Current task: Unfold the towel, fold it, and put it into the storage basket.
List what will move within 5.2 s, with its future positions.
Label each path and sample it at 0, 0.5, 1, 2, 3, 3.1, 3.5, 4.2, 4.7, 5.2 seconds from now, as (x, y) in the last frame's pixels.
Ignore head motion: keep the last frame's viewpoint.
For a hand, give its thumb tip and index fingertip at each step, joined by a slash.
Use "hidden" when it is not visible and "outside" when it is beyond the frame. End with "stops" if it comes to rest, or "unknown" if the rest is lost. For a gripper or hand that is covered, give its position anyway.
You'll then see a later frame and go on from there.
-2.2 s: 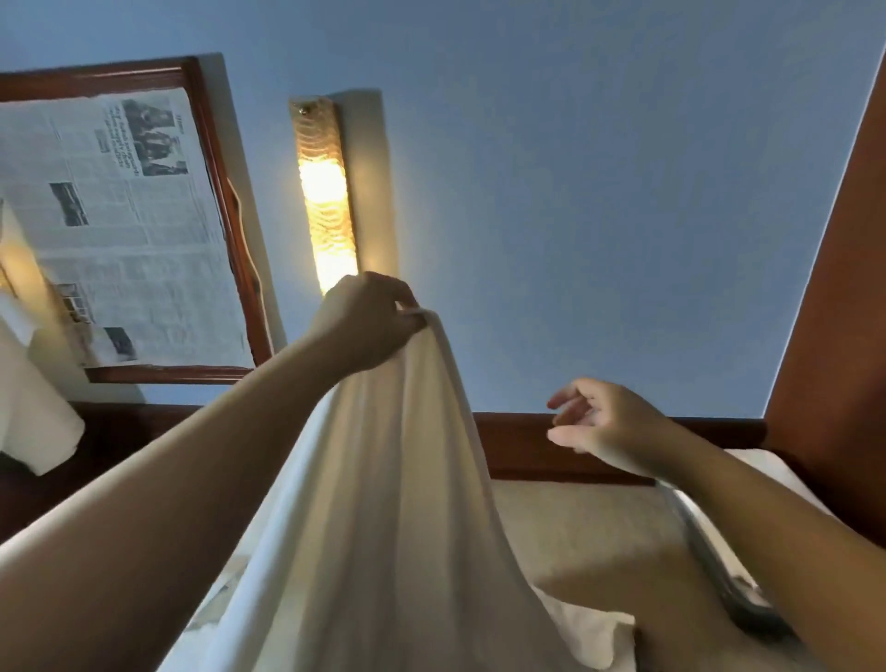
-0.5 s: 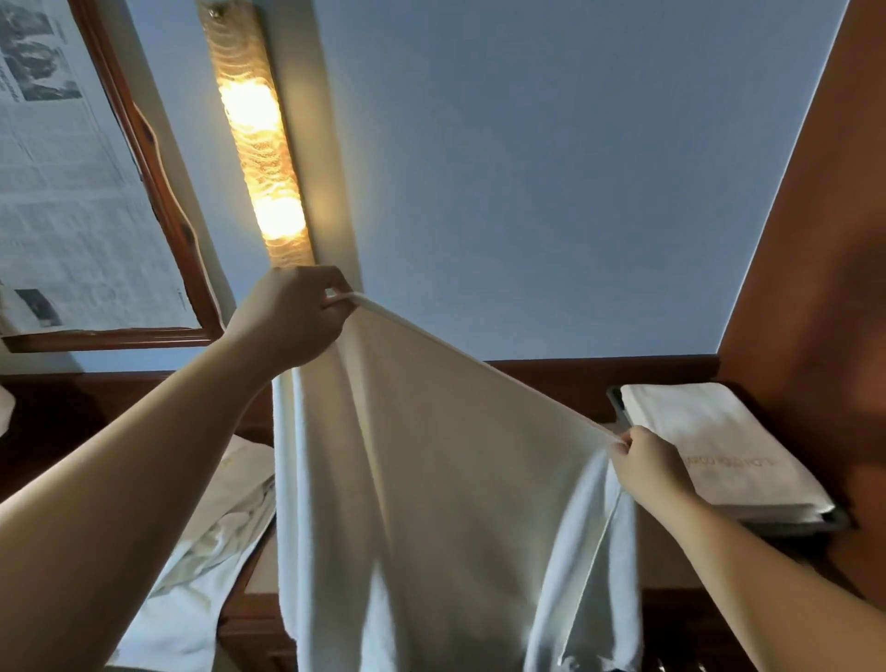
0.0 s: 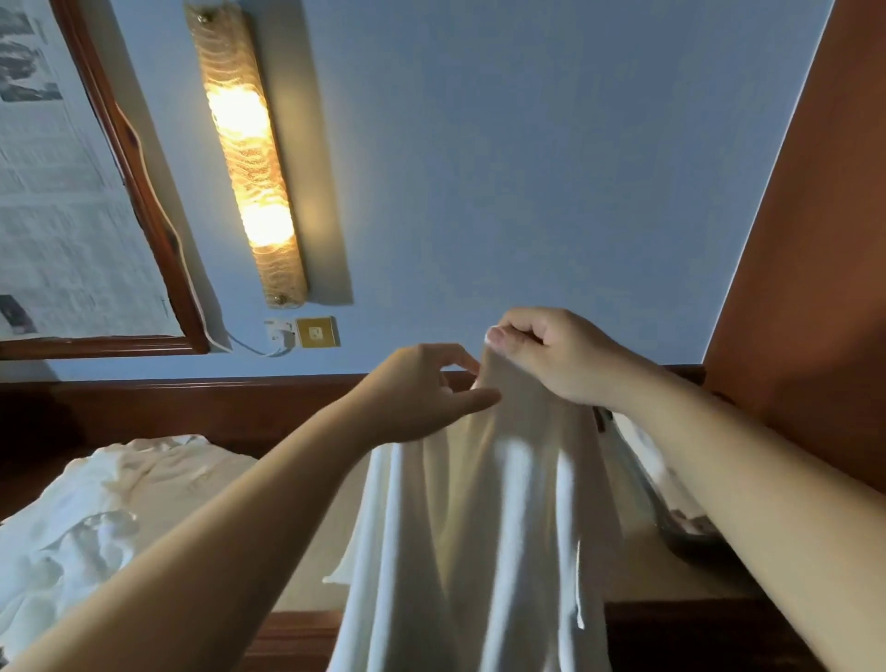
white towel: (485, 533) (504, 518) (452, 500) (457, 511) (454, 548) (457, 553) (458, 528) (471, 556) (479, 550) (483, 550)
left hand: (498, 391)/(482, 375) (494, 341)/(465, 364) (378, 299)/(354, 319) (357, 309)/(351, 312) (426, 351)/(432, 346) (418, 345)/(430, 340) (437, 362)/(466, 337) (424, 461)/(410, 465) (426, 467)/(407, 477) (352, 497)/(347, 517)
right hand: (493, 328)/(505, 358) (518, 347)/(526, 346) (625, 395)/(610, 396) (641, 380)/(635, 393) (539, 374)/(523, 362) (523, 379)/(526, 378) (480, 400)/(485, 413) (472, 412)/(492, 434) (502, 409)/(517, 433) (529, 401)/(530, 414)

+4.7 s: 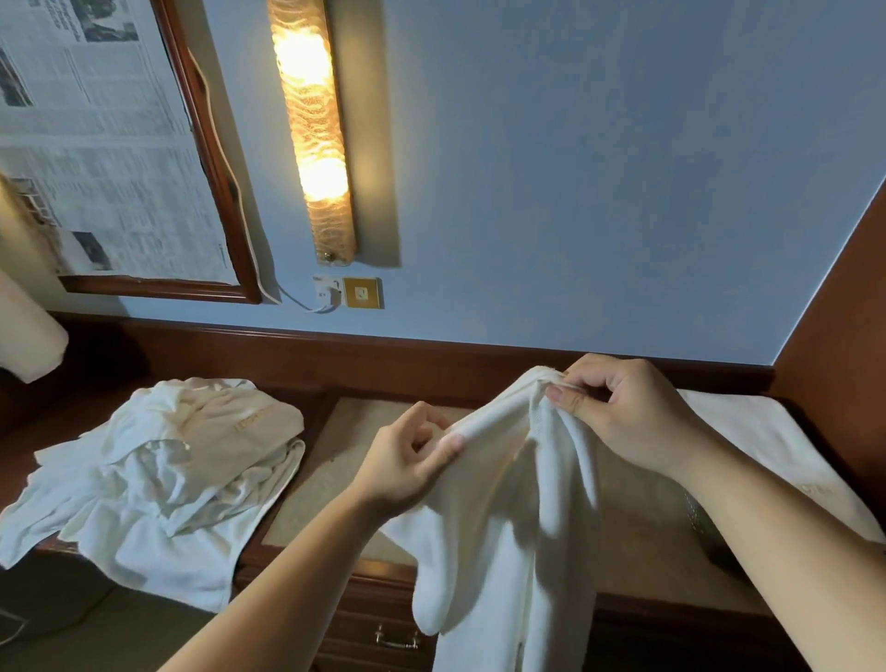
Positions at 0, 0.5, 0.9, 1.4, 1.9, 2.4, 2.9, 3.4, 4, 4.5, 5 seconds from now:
white towel: (509, 527) (512, 526) (495, 528) (519, 556) (510, 544) (523, 556) (512, 551) (497, 562) (492, 579) (555, 538) (624, 480)
left hand: (462, 436)/(442, 444) (384, 455)/(378, 474) (376, 486)/(358, 480) (427, 408)/(437, 409) (513, 378)/(505, 382) (500, 437)/(487, 433) (470, 407)/(473, 414) (496, 421)/(511, 420) (478, 453)/(476, 445) (544, 432)/(585, 420) (609, 381)/(621, 379)
right hand: (550, 386)/(565, 413) (580, 381)/(579, 395) (616, 387)/(626, 407) (581, 428)/(587, 440) (541, 442)/(539, 449) (550, 421)/(551, 446) (519, 434)/(510, 435) (513, 420)/(511, 434) (514, 449)/(509, 440) (593, 350)/(577, 334) (684, 235)/(650, 227)

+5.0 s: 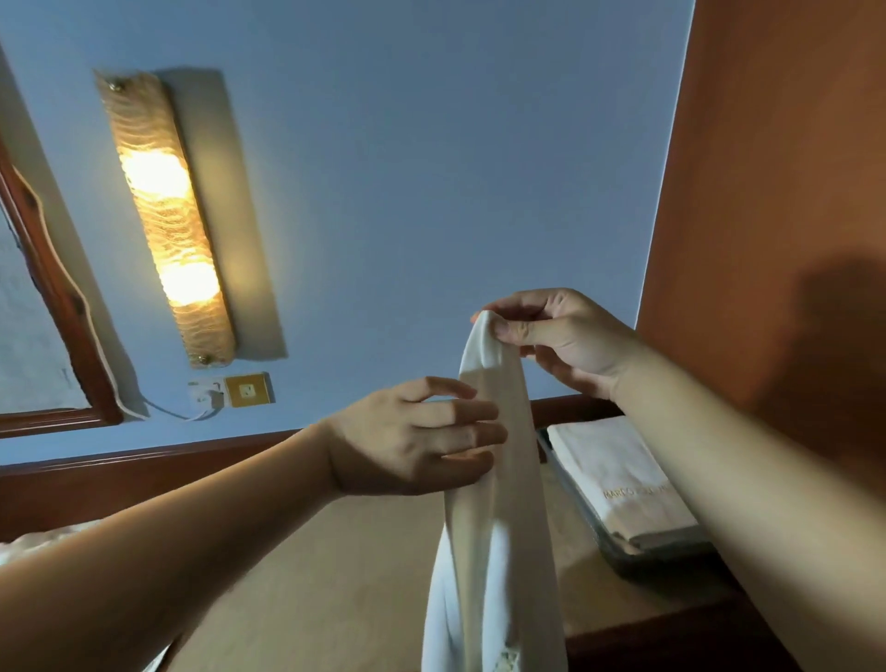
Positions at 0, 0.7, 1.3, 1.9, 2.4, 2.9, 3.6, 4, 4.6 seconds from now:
white towel: (496, 533) (505, 505) (497, 530) (469, 533) (457, 576) (445, 596) (469, 588) (443, 593) (453, 596)
left hand: (472, 446)/(482, 443) (515, 415)/(525, 406) (510, 398)/(497, 412) (466, 406)/(465, 398) (404, 465)/(410, 469) (392, 485)/(406, 472) (418, 460)/(430, 462) (446, 465)/(436, 458) (449, 485)/(411, 475)
right hand: (496, 324)/(476, 318) (498, 292)/(481, 287) (538, 380)/(529, 365) (490, 449)/(498, 424) (488, 469)/(449, 471) (449, 506)/(461, 485) (495, 488)/(501, 491) (464, 502)/(469, 503) (491, 504)/(498, 520)

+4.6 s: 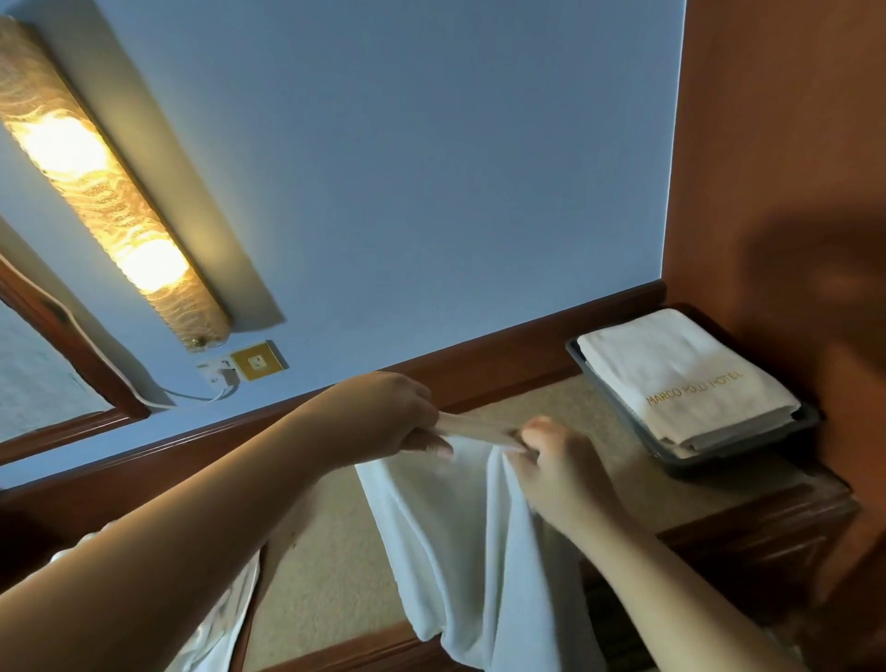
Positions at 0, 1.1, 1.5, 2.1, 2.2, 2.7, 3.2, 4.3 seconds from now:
white towel: (482, 554) (400, 622) (426, 628) (429, 628) (429, 638) outside outside outside
left hand: (456, 441)/(415, 434) (206, 414)/(212, 406) (296, 519)/(296, 529) (295, 560)/(292, 565) (309, 559)/(313, 549) (442, 589)/(416, 512) (415, 594)/(397, 575) (309, 555)/(291, 557)
right hand: (514, 446)/(523, 462) (474, 581)/(481, 574) (461, 503)/(478, 520) (476, 526)/(473, 530) (470, 528)/(475, 536) (437, 552)/(447, 553) (432, 554)/(448, 557) (401, 590)/(404, 567)

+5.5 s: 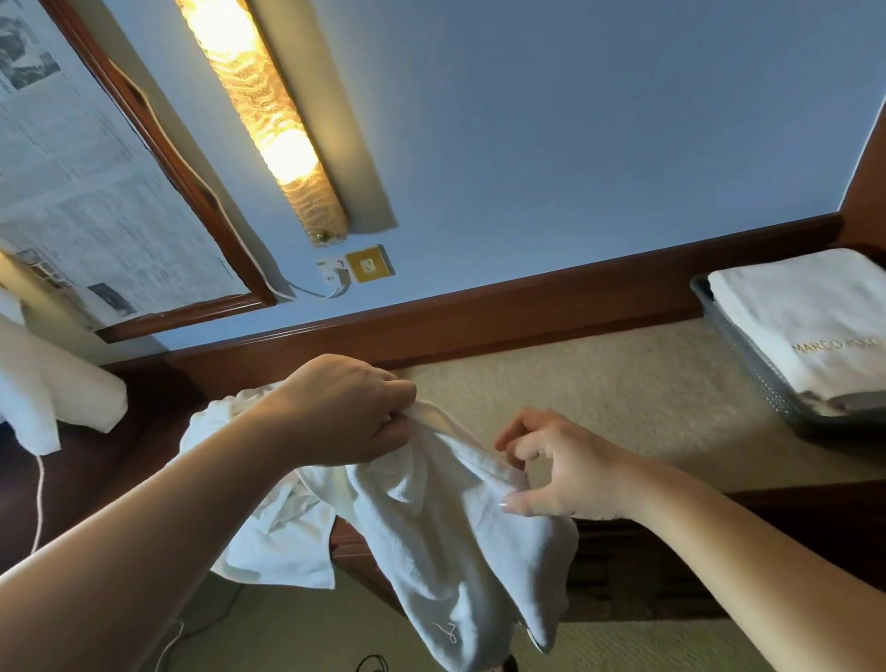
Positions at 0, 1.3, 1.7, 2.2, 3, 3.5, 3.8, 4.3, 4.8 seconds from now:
white towel: (457, 533) (466, 547) (472, 539) (480, 509) (493, 522) (537, 571) (532, 590) (512, 607) (507, 565)
left hand: (414, 411)/(396, 419) (450, 440)/(429, 440) (455, 432)/(436, 432) (445, 407)/(425, 410) (375, 443)/(353, 446) (444, 514)/(422, 512) (437, 522)/(417, 522) (434, 507)/(413, 509) (408, 493)/(389, 498)
right hand: (500, 507)/(519, 494) (502, 495)/(497, 494) (505, 484)/(518, 476) (543, 475)/(558, 477) (584, 416)/(560, 409) (677, 473)/(657, 477) (691, 532)/(664, 530) (664, 609)/(701, 629) (651, 495)/(636, 473)

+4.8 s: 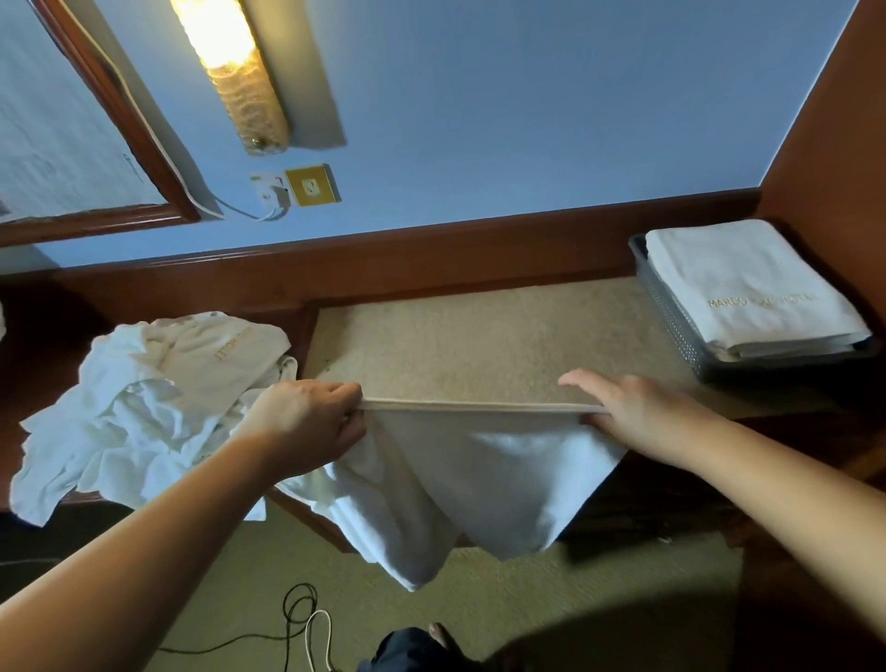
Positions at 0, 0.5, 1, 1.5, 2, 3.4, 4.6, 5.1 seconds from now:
white towel: (450, 478) (476, 468) (499, 477) (499, 490) (499, 486) (476, 370) stops
left hand: (355, 411)/(334, 416) (410, 413)/(390, 416) (453, 411)/(434, 416) (473, 422)/(456, 424) (444, 470)/(426, 415) (388, 309)/(374, 316) (363, 301)/(350, 311) (356, 314)/(349, 323)
right hand: (585, 417)/(574, 397) (627, 415)/(611, 400) (516, 426)/(506, 358) (519, 437)/(488, 398) (577, 391)/(598, 398) (541, 294)/(557, 296) (523, 293)/(536, 300) (530, 299)/(540, 301)

